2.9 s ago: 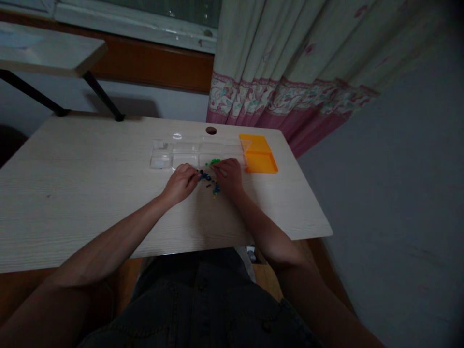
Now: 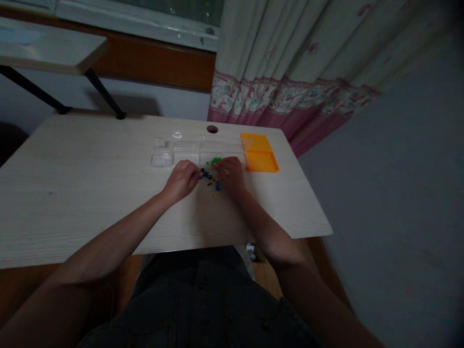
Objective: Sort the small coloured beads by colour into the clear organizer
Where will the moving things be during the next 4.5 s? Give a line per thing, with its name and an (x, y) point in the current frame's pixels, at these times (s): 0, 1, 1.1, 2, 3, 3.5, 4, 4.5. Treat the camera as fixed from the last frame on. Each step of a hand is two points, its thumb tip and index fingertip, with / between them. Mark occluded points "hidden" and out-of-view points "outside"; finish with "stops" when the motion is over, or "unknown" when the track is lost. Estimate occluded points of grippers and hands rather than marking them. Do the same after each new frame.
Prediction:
left hand: (201, 175)/(199, 176) (196, 170)/(196, 167) (192, 168)/(193, 164) (188, 169)/(191, 166) (180, 180)/(183, 180) (189, 182)/(186, 183) (194, 183)/(193, 182) (192, 182)/(194, 181)
right hand: (215, 165)/(213, 165) (207, 172)/(205, 172) (216, 164)/(214, 165) (225, 159)/(223, 162) (224, 160)/(221, 162) stops

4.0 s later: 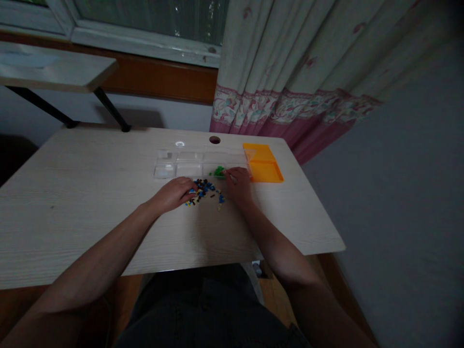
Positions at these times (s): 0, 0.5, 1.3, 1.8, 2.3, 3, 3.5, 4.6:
left hand: (197, 194)/(196, 193) (195, 193)/(197, 192) (199, 194)/(199, 192) (201, 194)/(197, 193) (187, 179)/(184, 180) (163, 168)/(163, 169) (188, 202)/(191, 200) (190, 200)/(191, 200)

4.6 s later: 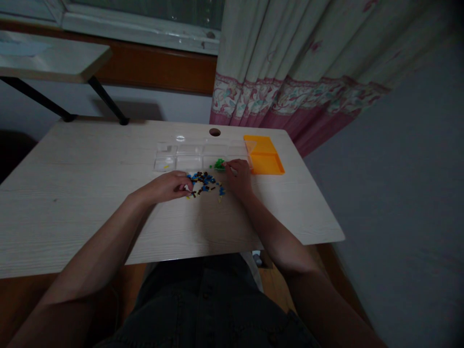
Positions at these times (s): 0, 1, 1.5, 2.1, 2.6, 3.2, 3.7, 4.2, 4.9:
left hand: (191, 193)/(191, 193) (187, 186)/(187, 187) (190, 186)/(187, 187) (191, 182)/(186, 183) (189, 169)/(184, 171) (164, 163)/(161, 165) (163, 162)/(160, 165) (163, 163)/(161, 165) (159, 160)/(161, 161)
right hand: (225, 164)/(222, 166) (225, 164)/(222, 166) (224, 164)/(222, 167) (220, 182)/(219, 181) (220, 181)/(218, 180) (242, 160)/(241, 160) stops

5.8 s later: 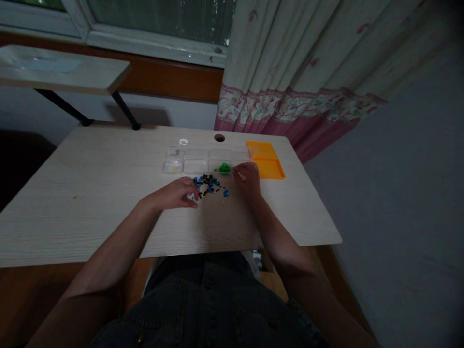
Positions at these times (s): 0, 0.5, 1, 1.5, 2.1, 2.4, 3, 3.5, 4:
left hand: (197, 205)/(197, 201) (198, 193)/(196, 194) (197, 190)/(194, 192) (187, 175)/(185, 179) (166, 163)/(163, 166) (164, 162)/(163, 164) (166, 162)/(164, 165) (189, 180)/(190, 179) (196, 185)/(199, 183)
right hand: (234, 170)/(232, 170) (204, 198)/(202, 192) (204, 196)/(202, 195) (219, 179)/(219, 179) (249, 162)/(249, 165) (251, 162)/(251, 165) (254, 162)/(252, 164) (253, 161)/(251, 164) (239, 166)/(239, 169)

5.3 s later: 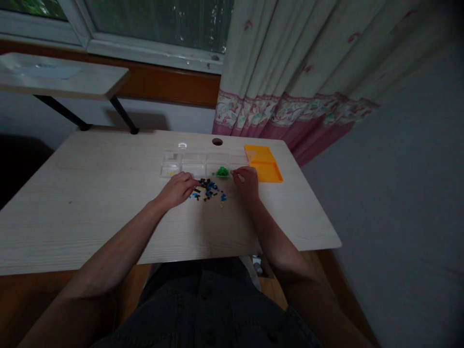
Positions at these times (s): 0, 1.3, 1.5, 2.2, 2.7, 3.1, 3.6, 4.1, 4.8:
left hand: (195, 187)/(200, 186) (196, 188)/(195, 188) (197, 188)/(195, 188) (188, 178)/(186, 178) (186, 178)/(186, 178) (186, 178)/(186, 178) (188, 178)/(187, 179) (185, 176)/(184, 177) (165, 166)/(163, 167)
right hand: (233, 172)/(232, 174) (232, 172)/(231, 175) (230, 173)/(229, 175) (206, 198)/(205, 197) (207, 197)/(206, 197) (209, 198)/(207, 197) (207, 199)/(206, 198) (207, 195)/(206, 195) (248, 167)/(246, 168)

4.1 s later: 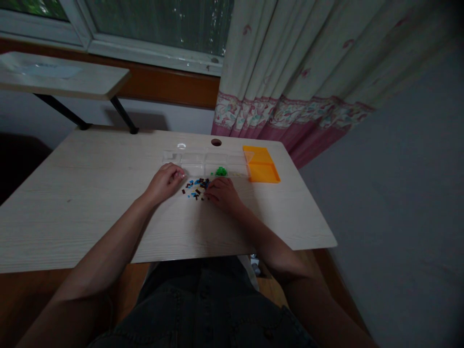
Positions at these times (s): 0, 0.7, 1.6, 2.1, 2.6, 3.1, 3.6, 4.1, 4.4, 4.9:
left hand: (184, 176)/(183, 176) (164, 166)/(162, 167) (162, 164)/(163, 165) (164, 165)/(165, 165) (191, 189)/(192, 189) (193, 192)/(194, 190) (194, 190)/(192, 192) (189, 185)/(188, 187) (169, 167)/(168, 169) (162, 166)/(161, 167)
right hand: (206, 195)/(204, 195) (246, 167)/(244, 168) (249, 168)/(247, 168) (247, 167)/(245, 168) (219, 182)/(218, 182) (211, 189)/(210, 189) (205, 190)/(204, 189) (205, 189)/(204, 190) (218, 179)/(218, 180) (243, 167)/(242, 170)

